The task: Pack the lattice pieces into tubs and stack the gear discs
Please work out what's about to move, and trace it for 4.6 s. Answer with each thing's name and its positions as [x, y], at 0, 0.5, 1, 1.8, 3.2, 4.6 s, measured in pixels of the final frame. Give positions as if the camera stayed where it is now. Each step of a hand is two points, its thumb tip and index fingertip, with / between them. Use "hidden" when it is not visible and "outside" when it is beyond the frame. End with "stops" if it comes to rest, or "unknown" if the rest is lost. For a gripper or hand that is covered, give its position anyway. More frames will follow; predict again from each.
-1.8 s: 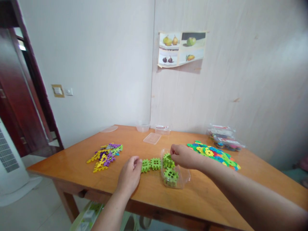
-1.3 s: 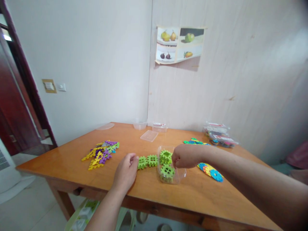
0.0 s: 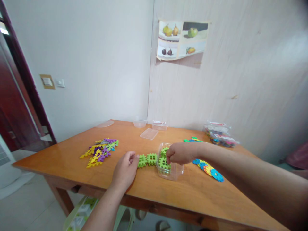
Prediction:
green square lattice piece: [141, 160] [141, 160] [141, 160] [140, 161] [165, 158] [164, 161]
left hand: [138, 156]/[137, 156] [137, 156]/[137, 156] [137, 156]/[137, 156] [130, 156]/[132, 154] stops
right hand: [173, 163]/[170, 166] [173, 168]/[170, 173] unknown

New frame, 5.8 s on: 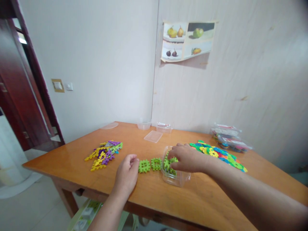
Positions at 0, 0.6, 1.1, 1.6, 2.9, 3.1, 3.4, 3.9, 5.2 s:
green square lattice piece: [144, 166] [144, 166] [144, 166] [143, 166] [170, 165] stops
green ring lattice piece: [156, 164] [156, 164] [156, 164] [156, 164] [156, 164] [156, 164] [156, 164] [156, 164] [155, 148]
right hand: [174, 165]/[169, 161] [179, 157]/[173, 156] [169, 155]/[165, 153] [147, 173]/[143, 165] [174, 155]/[173, 150] [174, 157]/[172, 152] [173, 158]/[172, 151] [173, 166]/[172, 159] [156, 156]/[152, 146]

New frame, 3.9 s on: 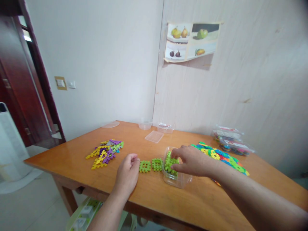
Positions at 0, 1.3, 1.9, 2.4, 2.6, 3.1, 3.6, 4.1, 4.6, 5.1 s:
green ring lattice piece: [157, 164] [157, 148] [172, 155] [172, 155] hidden hidden hidden hidden hidden hidden
green square lattice piece: [145, 166] [145, 166] [145, 166] [145, 166] [145, 166] [143, 166] [169, 157] [171, 165] stops
right hand: [175, 167]/[173, 160] [158, 156]/[153, 146] [174, 155]/[171, 146] [173, 156]/[172, 150] [164, 156]/[162, 150] [145, 172]/[143, 163] [170, 163]/[166, 155] [174, 169]/[172, 162] [162, 156]/[159, 153] [157, 173]/[155, 163]

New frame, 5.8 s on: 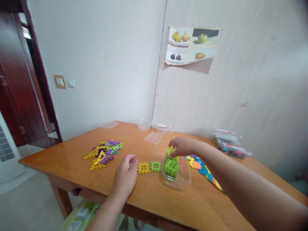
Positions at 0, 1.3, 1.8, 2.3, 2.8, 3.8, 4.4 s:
yellow lattice piece: [144, 167] [144, 167] [144, 167] [144, 167] [143, 167] [181, 156] [186, 156]
left hand: [136, 160]/[136, 158] [136, 161]/[137, 159] [137, 161]/[136, 159] [141, 162]/[139, 158] [143, 172]/[145, 164] [181, 162]/[179, 151] [167, 155]/[162, 150]
right hand: [171, 156]/[169, 147] [178, 153]/[175, 151] [189, 157]/[190, 165] [188, 159]/[192, 169] [189, 158]/[193, 167] [191, 155]/[186, 156] [191, 156]/[186, 151]

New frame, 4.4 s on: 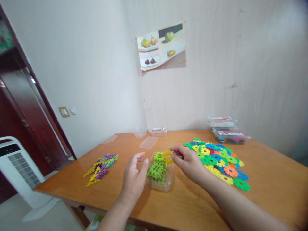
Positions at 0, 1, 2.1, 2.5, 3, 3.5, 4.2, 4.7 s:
yellow lattice piece: [168, 157] [168, 175] [169, 177] [169, 177] [169, 177] [169, 177] [169, 177] [165, 174]
pale green lattice piece: hidden [145, 171] [140, 159] [157, 162] [169, 161] [169, 168] [165, 176] [165, 176]
left hand: [147, 161]/[145, 156] [145, 176]/[145, 166] [139, 166]/[136, 157] [154, 173]/[154, 158] [145, 169]/[144, 163] [145, 167]/[145, 165] [145, 168]/[147, 166] [147, 169]/[149, 167]
right hand: [173, 157]/[170, 152] [175, 168]/[167, 173] [169, 159]/[166, 158] [164, 160]/[162, 154] [171, 157]/[172, 153] [166, 163]/[167, 159] [173, 162]/[173, 162] [170, 166]/[165, 168]

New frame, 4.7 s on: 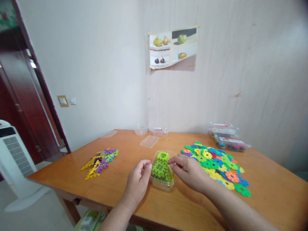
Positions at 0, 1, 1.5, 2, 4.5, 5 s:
clear rectangular lid: [149, 141] [149, 141] [149, 141] [149, 141] [144, 150] [156, 147]
yellow lattice piece: [171, 173] [154, 183] stops
left hand: [151, 167]/[152, 165] [151, 167]/[152, 166] [149, 165]/[150, 163] [149, 156]/[149, 156] [143, 157]/[136, 148] [151, 161]/[144, 144]
right hand: [174, 166]/[169, 167] [173, 160]/[174, 167] [180, 152]/[177, 153] [180, 151]/[176, 159] [178, 152]/[175, 162] [181, 149]/[177, 157]

